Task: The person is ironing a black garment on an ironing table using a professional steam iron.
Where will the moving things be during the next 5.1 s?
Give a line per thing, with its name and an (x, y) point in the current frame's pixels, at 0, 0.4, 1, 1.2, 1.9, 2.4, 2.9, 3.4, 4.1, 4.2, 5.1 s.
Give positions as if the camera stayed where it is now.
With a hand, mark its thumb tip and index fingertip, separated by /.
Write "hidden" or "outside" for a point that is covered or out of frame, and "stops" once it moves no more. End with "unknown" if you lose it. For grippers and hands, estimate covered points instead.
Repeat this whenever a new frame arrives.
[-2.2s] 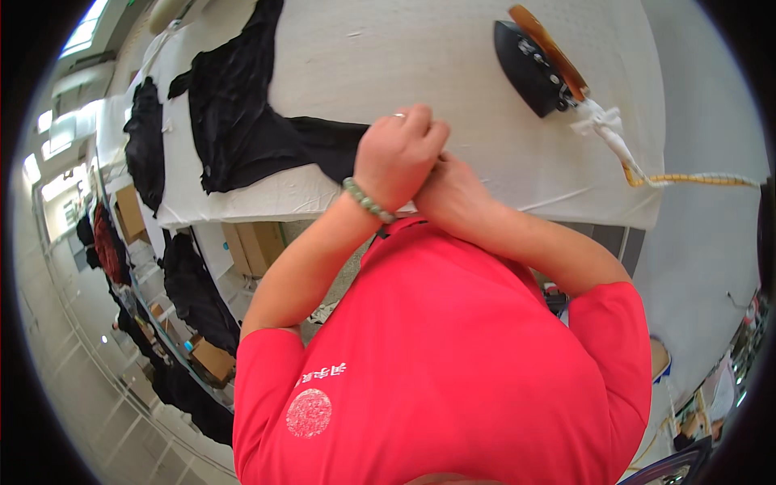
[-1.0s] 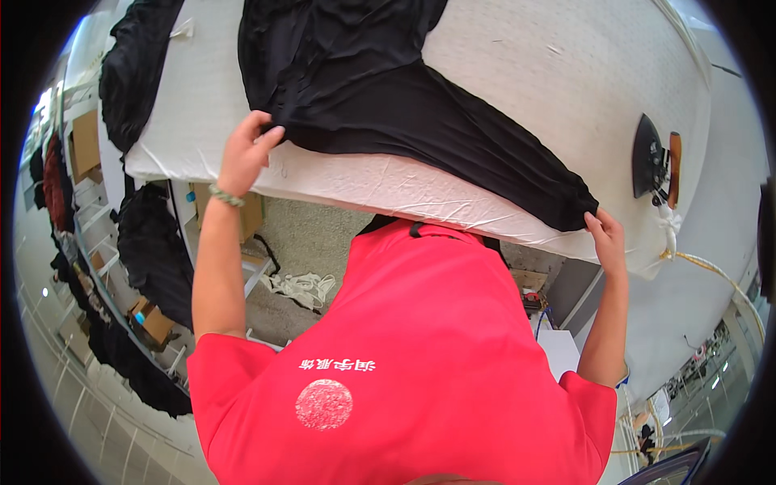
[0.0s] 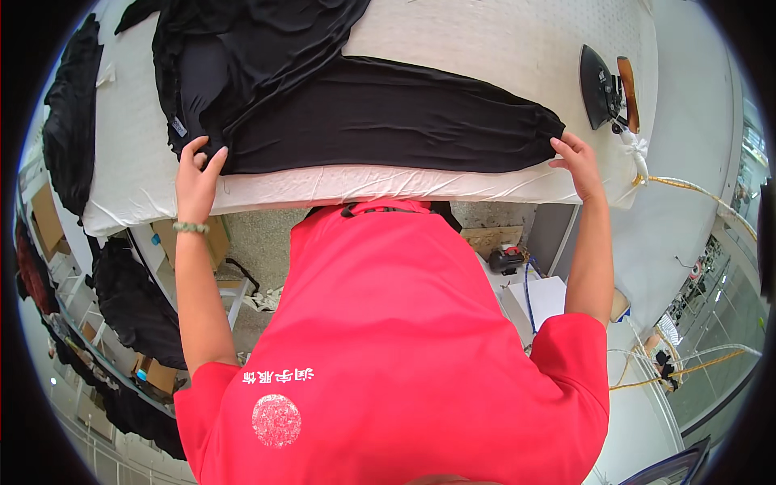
black long-sleeved garment: (315, 103) (311, 109) (320, 113) (338, 112) (336, 116) (336, 105) (338, 106) (331, 104) (327, 94) (327, 94) (360, 104)
left hand: (214, 151)/(203, 145) (206, 169)/(194, 169) (323, 34)/(351, 5) (323, 51)/(337, 37) (312, 66)/(309, 56) (320, 54)/(311, 47) (319, 60)/(311, 54) (322, 56)/(314, 51) (326, 41)/(314, 42) (328, 42)/(316, 43) (533, 136)/(542, 114)
right hand: (553, 140)/(553, 129) (558, 158)/(557, 147) (545, 138)/(548, 133) (543, 150)/(547, 146) (532, 168)/(537, 164) (548, 124)/(553, 122) (548, 126)/(549, 119) (549, 118)/(551, 118) (550, 111)/(554, 117) (550, 111)/(554, 117) (548, 103)/(548, 104)

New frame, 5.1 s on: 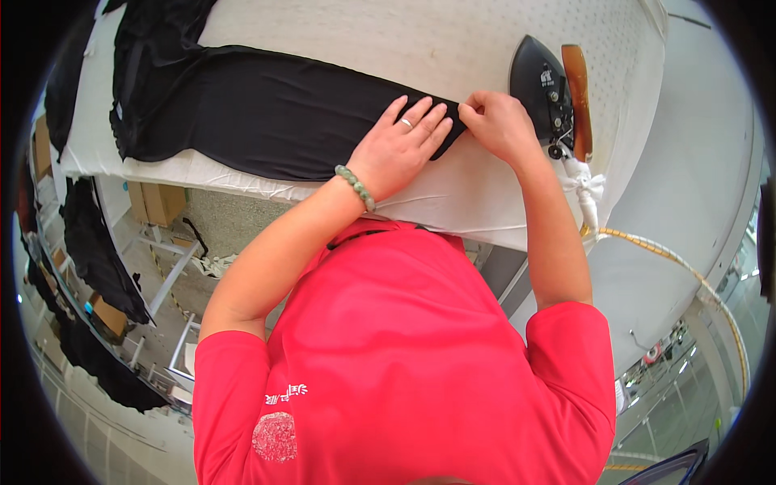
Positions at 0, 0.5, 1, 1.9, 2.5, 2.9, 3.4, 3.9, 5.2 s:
black long-sleeved garment: (230, 97) (227, 105) (235, 114) (245, 104) (259, 89) (253, 86) (235, 92) (221, 83) (234, 102)
steam iron with wooden handle: (549, 97) (545, 91) (476, 55) (441, 72) (411, 51) (327, 20) (282, 4) outside outside
left hand: (426, 144)/(444, 118) (448, 146)/(467, 118) (454, 155)/(471, 123) (219, 57)/(215, 50) (242, 26)/(234, 22) (243, 17)/(236, 9) (218, 16)/outside (360, 123)/(373, 108) (350, 182)/(352, 181)
right hand: (465, 108)/(472, 111) (531, 87)/(548, 71) (495, 48)/(496, 19) (487, 78)/(444, 41) (445, 59)/(416, 23) (337, 14)/outside outside outside (446, 129)/(460, 111)

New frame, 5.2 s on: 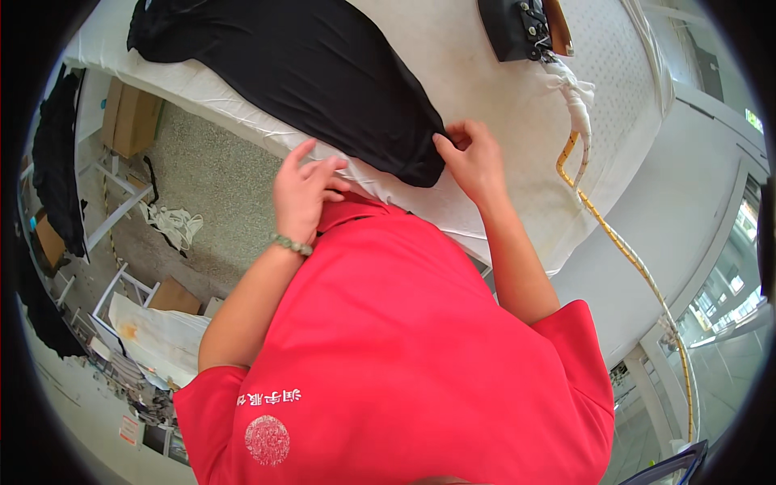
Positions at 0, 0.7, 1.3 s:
left hand: (339, 152)/(339, 153) (313, 122)/(307, 118) (260, 111)/(273, 92)
right hand: (441, 132)/(458, 121) (447, 131)/(454, 121) (448, 151)/(458, 128)

